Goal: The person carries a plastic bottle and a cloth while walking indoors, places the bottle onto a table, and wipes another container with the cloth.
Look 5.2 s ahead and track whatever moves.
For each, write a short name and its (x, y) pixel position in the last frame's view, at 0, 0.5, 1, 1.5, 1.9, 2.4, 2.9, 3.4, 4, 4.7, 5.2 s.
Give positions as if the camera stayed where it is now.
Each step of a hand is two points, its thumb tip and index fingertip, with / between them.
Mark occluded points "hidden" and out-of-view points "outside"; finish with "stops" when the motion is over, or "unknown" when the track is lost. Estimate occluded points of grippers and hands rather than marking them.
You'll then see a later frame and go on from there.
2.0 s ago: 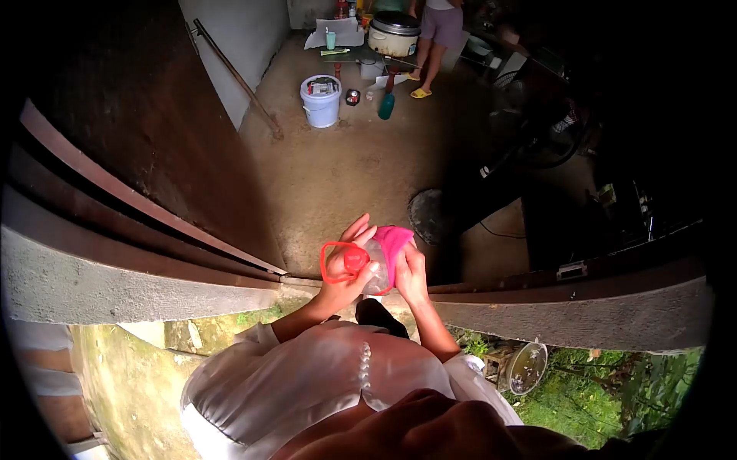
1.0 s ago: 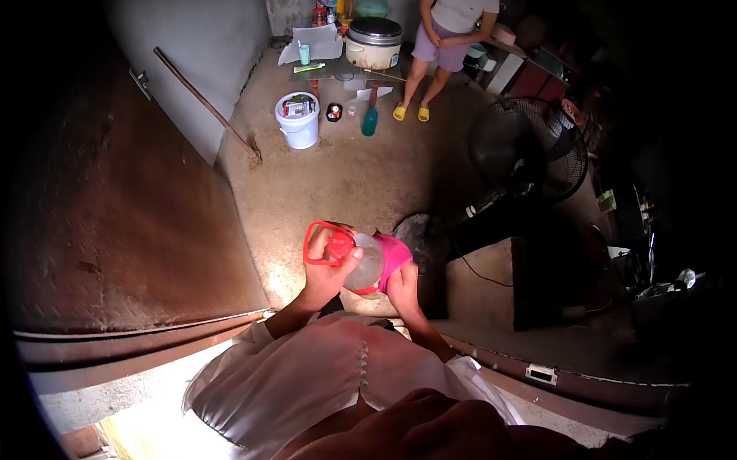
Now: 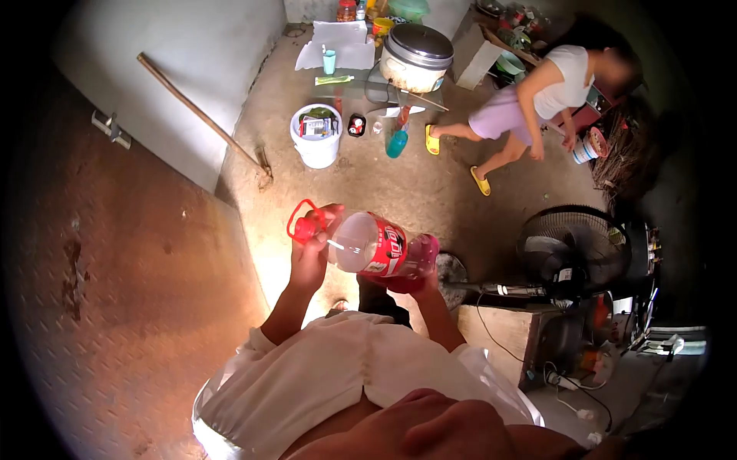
clear plastic bottle with red cap, handle and label: (371, 245) (426, 126) (456, 87) (428, 55) (439, 64) (443, 128) (413, 163) (439, 125) (445, 137) (453, 125) (451, 113)
pink cloth: (417, 264) (468, 181) (442, 177) (439, 127) (459, 153) (446, 186) (442, 180) (405, 211) (435, 237) (442, 233) (450, 215)
left hand: (326, 237)/(334, 220) (404, 110)/(401, 104) (440, 70)/(442, 70) (406, 39)/(412, 40) (436, 66)/(438, 63) (439, 123)/(448, 124) (421, 165)/(434, 165) (445, 102)/(457, 111) (455, 94)/(457, 101) (464, 82)/(468, 91) (453, 69)/(459, 79)
right hand: (426, 248)/(410, 245) (472, 170)/(459, 159) (456, 160)/(444, 151) (458, 114)/(443, 105) (468, 148)/(464, 147) (450, 186)/(445, 187) (439, 178)/(441, 179) (426, 215)/(426, 203) (437, 238)/(442, 223) (441, 235)/(449, 225) (459, 217)/(466, 213)

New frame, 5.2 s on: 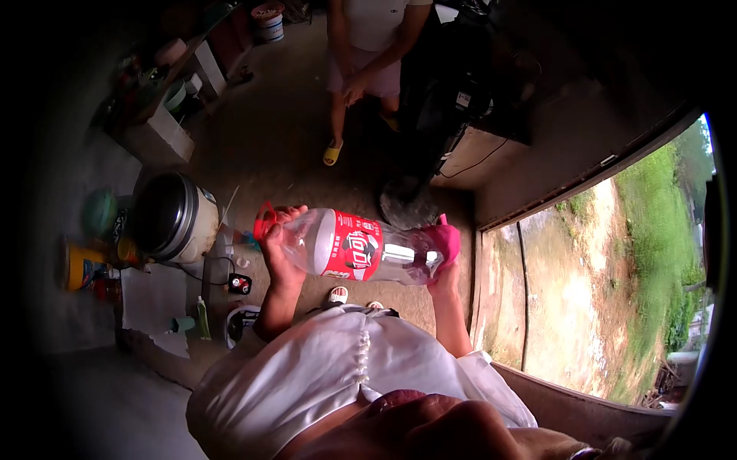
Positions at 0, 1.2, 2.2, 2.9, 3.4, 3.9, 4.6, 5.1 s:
clear plastic bottle with red cap, handle and label: (352, 245) (272, 313) hidden hidden (347, 281) (360, 283) (361, 305) (324, 295)
pink cloth: (443, 245) (316, 283) (309, 264) (338, 261) (352, 256) (403, 262) (389, 285) (349, 267)
left hand: (273, 226)/(287, 219) (261, 316)/(258, 301) (346, 282)/(343, 258) (356, 281)/(355, 254) (357, 289)/(360, 270) (374, 295)/(372, 281) (378, 314)/(374, 294) (345, 301)/(337, 287)
right hand: (450, 239)/(436, 224) (311, 285)/(305, 278) (315, 262)/(321, 236) (348, 253)/(353, 237) (352, 265)/(348, 250) (406, 249)/(395, 242) (392, 282)/(388, 272) (343, 264)/(340, 255)

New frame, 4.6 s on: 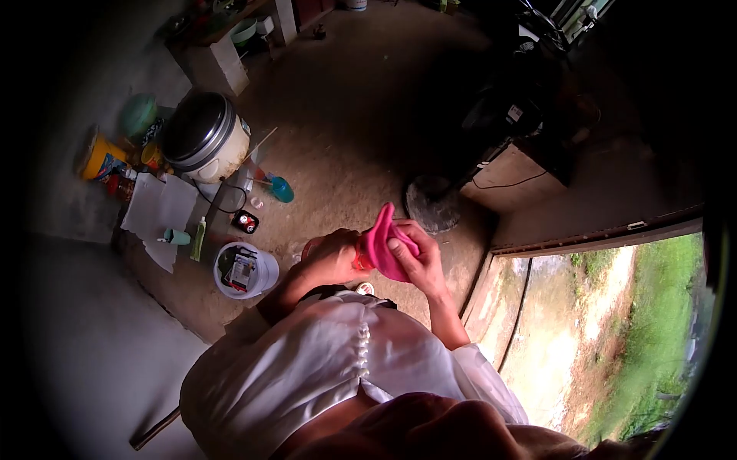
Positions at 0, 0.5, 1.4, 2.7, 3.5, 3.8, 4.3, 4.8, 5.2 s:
clear plastic bottle with red cap, handle and label: (352, 261) (323, 240) (261, 198) (265, 226) (217, 194) (215, 183) (217, 152) (192, 174) (148, 203)
pink cloth: (386, 245) (354, 213) (282, 181) (261, 210) (204, 185) (201, 167) (220, 130) (248, 140) (239, 151)
left hand: (366, 276)/(369, 255) (338, 251)/(336, 234) (264, 204)/(260, 182) (273, 216)/(266, 205) (230, 185)/(218, 171) (226, 173)/(213, 161) (213, 130)/(209, 133) (184, 165)/(175, 165) (141, 188)/(132, 193)
right hand: (390, 242)/(389, 232) (348, 207)/(349, 200) (284, 173)/(283, 170) (258, 204)/(252, 195) (206, 185)/(202, 179) (203, 165)/(199, 160) (221, 128)/(217, 119) (245, 125)/(244, 126) (233, 137)/(234, 139)

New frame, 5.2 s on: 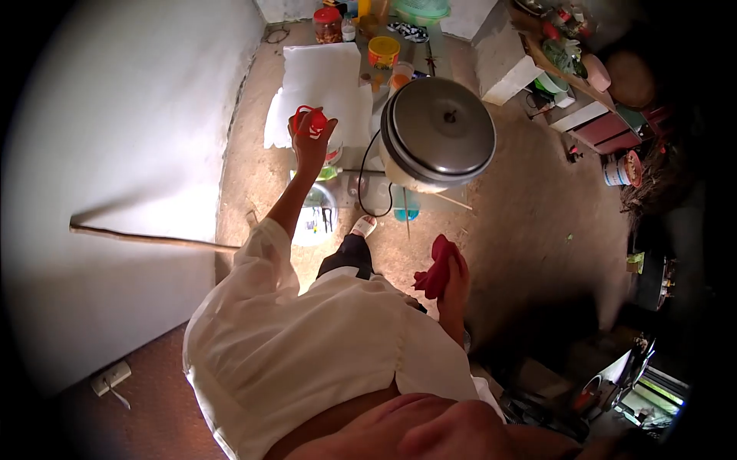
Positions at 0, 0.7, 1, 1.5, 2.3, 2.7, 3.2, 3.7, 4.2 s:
clear plastic bottle with red cap, handle and label: (321, 138) (336, 104) (332, 105) (329, 108) (333, 103) stops
pink cloth: (436, 268) (428, 200) (425, 190) (428, 193) (442, 218) (444, 230) (503, 167) (454, 251) (528, 269)
white bottle with orange cap: (398, 85) (398, 85) (398, 85) (398, 85) (397, 88) (396, 68) (443, 131) (467, 236) (463, 229)
left hand: (335, 123)/(322, 109) (349, 95)/(323, 79) (346, 108)/(316, 97) (342, 108)/(312, 97) (400, 87)/(414, 77) (400, 69)/(399, 53) (444, 139)/(452, 99) (457, 241)/(474, 188) (473, 194)/(470, 178)
right hand: (452, 256)/(449, 246) (442, 188)/(442, 185) (440, 178)/(438, 176) (442, 182)/(440, 180) (458, 209)/(455, 208) (462, 223)/(459, 220) (495, 180)/(499, 158) (472, 233)/(459, 219) (520, 267)/(528, 243)

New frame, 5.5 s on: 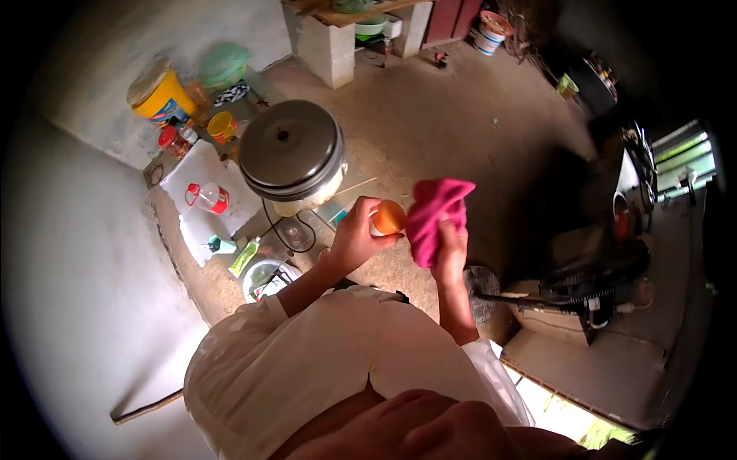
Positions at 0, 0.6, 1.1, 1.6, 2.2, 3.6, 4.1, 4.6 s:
pink cloth: (435, 216) (417, 292) (375, 282) (387, 254) (339, 229) (345, 222) (324, 209) (361, 198)
white bottle with orange cap: (388, 221) (444, 261) (379, 261) (362, 223) (368, 225) (362, 269) (320, 254) (308, 218)
left hand: (398, 235)/(381, 204) (446, 283)/(446, 233) (381, 278)/(380, 227) (380, 250)/(375, 217) (364, 211)/(377, 209) (348, 236)/(362, 230) (339, 235)/(322, 212) (309, 207)/(306, 189)
right hand: (437, 218)/(427, 207) (438, 264)/(428, 254) (400, 253)/(387, 246) (407, 242)/(396, 231) (356, 237)/(355, 201) (354, 222)/(342, 207) (328, 198)/(315, 185) (370, 163)/(350, 162)

